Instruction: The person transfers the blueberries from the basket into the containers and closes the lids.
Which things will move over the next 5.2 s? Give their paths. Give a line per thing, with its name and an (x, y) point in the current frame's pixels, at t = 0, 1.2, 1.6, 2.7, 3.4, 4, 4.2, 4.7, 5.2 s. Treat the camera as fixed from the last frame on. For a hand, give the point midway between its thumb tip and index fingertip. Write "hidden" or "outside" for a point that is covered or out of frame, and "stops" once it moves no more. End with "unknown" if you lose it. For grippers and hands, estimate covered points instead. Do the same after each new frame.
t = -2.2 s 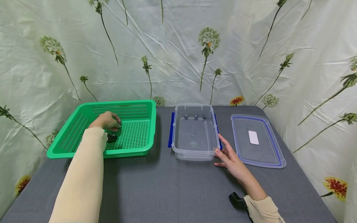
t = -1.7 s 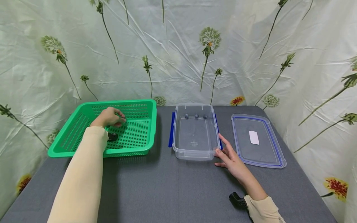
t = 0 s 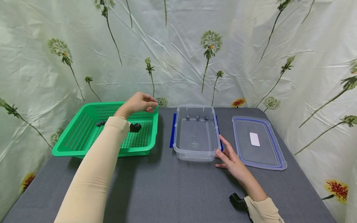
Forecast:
blueberry: (157, 104) (186, 110) (188, 113) (193, 118) stops
left hand: (156, 104) (185, 110) (187, 110) (180, 106) (165, 101) (141, 102) (134, 104) (117, 113) (114, 121)

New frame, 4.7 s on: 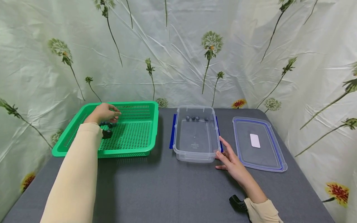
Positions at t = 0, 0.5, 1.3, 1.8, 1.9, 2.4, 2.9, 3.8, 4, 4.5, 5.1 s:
blueberry: (110, 126) hidden hidden hidden hidden (117, 125) (123, 121) (140, 107) (146, 105) (165, 104) (186, 108)
left hand: (118, 114) (114, 121) (113, 125) (112, 126) (112, 126) (115, 125) (120, 121) (139, 106) (144, 104) (163, 104) (184, 107)

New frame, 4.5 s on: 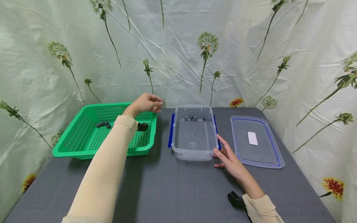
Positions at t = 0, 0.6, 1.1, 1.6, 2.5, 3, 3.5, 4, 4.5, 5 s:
blueberry: (162, 103) (183, 107) (191, 113) (197, 121) stops
left hand: (161, 103) (182, 107) (191, 112) (190, 112) (185, 106) (165, 98) (142, 101) (116, 114) (108, 119) (108, 123)

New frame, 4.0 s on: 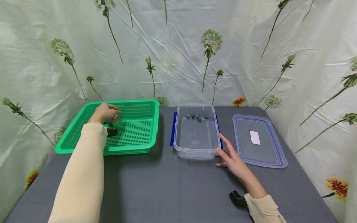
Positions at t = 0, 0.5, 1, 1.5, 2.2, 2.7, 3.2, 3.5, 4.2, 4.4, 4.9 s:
blueberry: hidden hidden hidden hidden (111, 126) (114, 124) (118, 119) (122, 114) (136, 106) (140, 105) (156, 103)
left hand: (118, 112) (111, 117) (110, 121) (108, 124) (108, 127) (110, 125) (115, 119) (119, 115) (133, 107) (138, 105) (154, 104)

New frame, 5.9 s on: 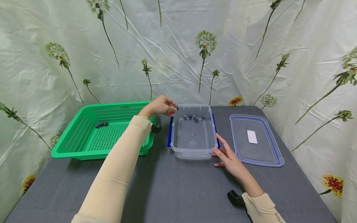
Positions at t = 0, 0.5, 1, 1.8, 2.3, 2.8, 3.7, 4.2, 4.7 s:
blueberry: (177, 108) (184, 120) stops
left hand: (175, 109) (179, 110) (175, 108) (156, 103) (138, 103) (123, 108) (104, 121) (104, 123) (102, 125)

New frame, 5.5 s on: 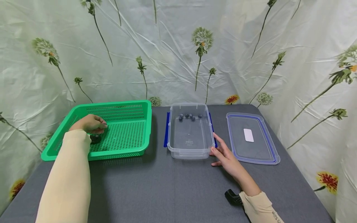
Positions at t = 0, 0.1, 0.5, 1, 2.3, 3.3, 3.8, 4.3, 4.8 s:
blueberry: (106, 125) (107, 124) (110, 118) (117, 109) (156, 103) (202, 130) stops
left hand: (103, 128) (104, 126) (107, 118) (115, 110) (154, 101) (183, 109) (178, 107) (162, 102) (138, 100)

